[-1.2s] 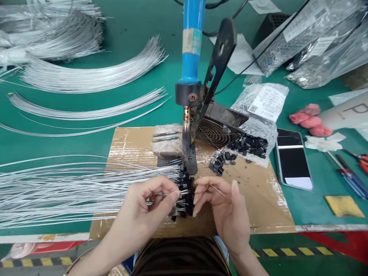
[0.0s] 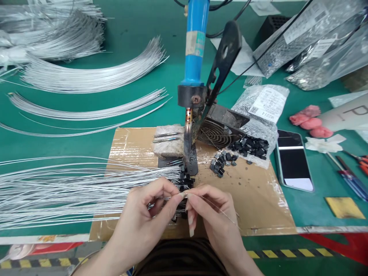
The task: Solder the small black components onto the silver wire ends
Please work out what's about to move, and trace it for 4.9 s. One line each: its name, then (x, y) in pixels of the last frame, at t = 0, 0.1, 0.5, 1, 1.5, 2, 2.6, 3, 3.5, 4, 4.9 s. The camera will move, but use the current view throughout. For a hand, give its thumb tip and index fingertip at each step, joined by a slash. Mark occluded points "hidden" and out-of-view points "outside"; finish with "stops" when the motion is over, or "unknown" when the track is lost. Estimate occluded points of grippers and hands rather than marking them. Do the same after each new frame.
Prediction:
thin solder wire: (220, 210) (220, 210) (222, 210) (221, 210) (219, 208) (221, 210) (225, 207) (223, 209) (223, 213) (266, 205) (259, 202)
pair of silver wires: (163, 199) (163, 199) (164, 198) (164, 196) (164, 195) (164, 195) (166, 196) (166, 195) (167, 194) (164, 190) (164, 191)
left hand: (180, 194)/(179, 206) (181, 195)/(179, 208) (183, 194)/(180, 206) (182, 193)/(181, 203) (178, 190)/(178, 199) (178, 192)/(180, 202) (179, 194)/(181, 204) (179, 193)/(182, 201) (181, 191)/(184, 199) (178, 187)/(179, 188) (177, 188)/(177, 194)
right hand: (190, 196)/(185, 198) (190, 196)/(186, 200) (192, 195)/(187, 200) (193, 192)/(187, 197) (193, 192)/(186, 191) (190, 194)/(187, 196) (192, 194)/(191, 202) (193, 192)/(190, 195) (193, 191)/(188, 192) (241, 173)/(230, 170) (226, 173)/(228, 171)

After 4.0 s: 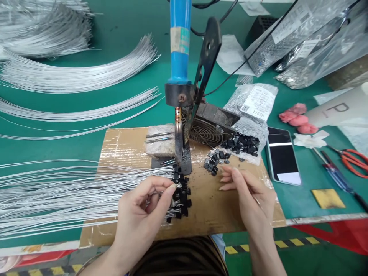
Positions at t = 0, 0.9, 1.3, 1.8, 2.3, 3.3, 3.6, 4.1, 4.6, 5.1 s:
thin solder wire: (256, 201) (250, 198) (227, 200) (222, 207) (207, 185) (213, 207) (214, 203) stops
pair of silver wires: (156, 192) (156, 192) (159, 192) (160, 193) (160, 191) (159, 177) (158, 174) stops
small black component: hidden (214, 172) (189, 184) (182, 192) (181, 187) (178, 173) (177, 171) stops
left hand: (171, 188)/(172, 189) (170, 188)/(170, 194) (174, 188)/(175, 197) (177, 191)/(179, 198) (178, 186)/(177, 194) (175, 172)/(174, 177) (175, 170)/(172, 176) stops
right hand: (233, 170)/(222, 168) (219, 171)/(220, 169) (190, 182)/(190, 184) (184, 185)/(183, 188) (209, 181)/(190, 176) (194, 186)/(200, 197) (194, 182)/(199, 192) (194, 179)/(199, 190) stops

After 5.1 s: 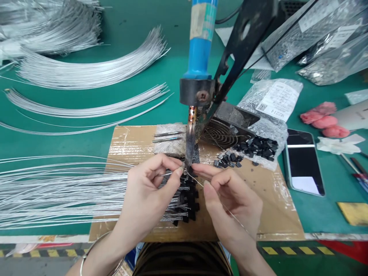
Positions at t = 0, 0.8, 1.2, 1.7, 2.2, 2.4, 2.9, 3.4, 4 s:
thin solder wire: (230, 213) (229, 215) (229, 214) (228, 215) (226, 214) (226, 214) (224, 214) (222, 214) (219, 216)
right hand: (204, 183)/(209, 197) (202, 186)/(209, 198) (203, 185)/(208, 199) (202, 186)/(208, 199) (203, 185)/(208, 198) (203, 184)/(207, 197) (201, 185)/(206, 198) (201, 185)/(204, 199) (199, 188)/(202, 199)

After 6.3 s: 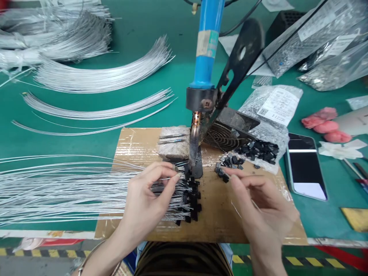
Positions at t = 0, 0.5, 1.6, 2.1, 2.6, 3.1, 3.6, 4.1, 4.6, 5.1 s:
thin solder wire: (256, 205) (277, 199) (278, 200) (251, 210) (218, 222) (217, 228) (234, 194) (225, 219) (224, 215) (226, 212)
pair of silver wires: hidden hidden (81, 134) (61, 165) (93, 183) (115, 186) (164, 194) (166, 195) (168, 195) (169, 198)
left hand: (175, 175)/(178, 181) (144, 124)/(142, 125) (143, 107)/(141, 110) (146, 177)/(137, 189) (162, 193)/(154, 208) (182, 203)/(183, 210) (182, 190)/(178, 201) (184, 191)/(180, 203) (183, 194)/(181, 202) (186, 194)/(183, 208)
right hand: (231, 178)/(236, 188) (255, 172)/(259, 180) (254, 171)/(255, 176) (266, 180)/(251, 186) (190, 204)/(193, 215) (192, 205)/(192, 220) (242, 183)/(216, 187) (197, 191)/(185, 190) (193, 196)/(188, 195) (193, 198)/(190, 203)

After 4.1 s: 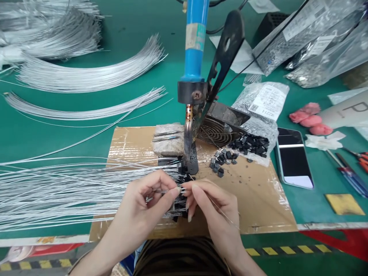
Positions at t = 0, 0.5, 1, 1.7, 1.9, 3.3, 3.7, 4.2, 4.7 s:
thin solder wire: (220, 210) (218, 207) (220, 204) (220, 206) (219, 205) (221, 205) (224, 207) (257, 208) (263, 209)
left hand: (180, 187)/(176, 199) (178, 190)/(178, 198) (182, 190)/(179, 204) (178, 188)/(178, 198) (178, 187)/(178, 197) (178, 188)/(180, 196) (179, 186)/(179, 193) stops
right hand: (193, 186)/(181, 185) (188, 191)/(183, 190) (188, 192)/(186, 198) (189, 188)/(185, 191) (190, 187)/(184, 190) (192, 189)/(188, 193) (197, 186)/(188, 187) (221, 170)/(221, 169) (227, 170)/(225, 169)

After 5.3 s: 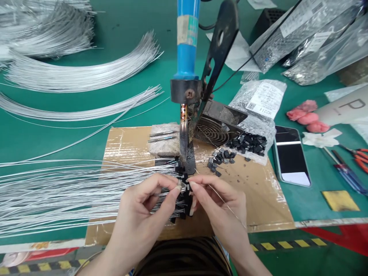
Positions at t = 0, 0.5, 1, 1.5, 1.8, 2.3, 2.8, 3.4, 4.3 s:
thin solder wire: (227, 205) (225, 207) (225, 208) (224, 212) (220, 207) (218, 203) (220, 202) (220, 203) (216, 204)
pair of silver wires: (163, 191) (164, 192) (165, 191) (165, 187) (163, 182) (164, 174) stops
small black component: (187, 186) (185, 189) (185, 188) (184, 183) (183, 178) (183, 171) stops
left hand: (176, 190)/(180, 196) (182, 189)/(183, 199) (181, 188)/(184, 196) (181, 184)/(184, 191) (179, 178)/(181, 184) (178, 171)/(179, 177) (179, 168)/(179, 173) stops
right hand: (191, 183)/(189, 183) (189, 185)/(186, 186) (192, 185)/(187, 186) (200, 182)/(188, 176) (211, 182)/(204, 177) (197, 184)/(201, 192) (197, 179)/(201, 189) (197, 179)/(201, 189) (196, 180)/(198, 190)

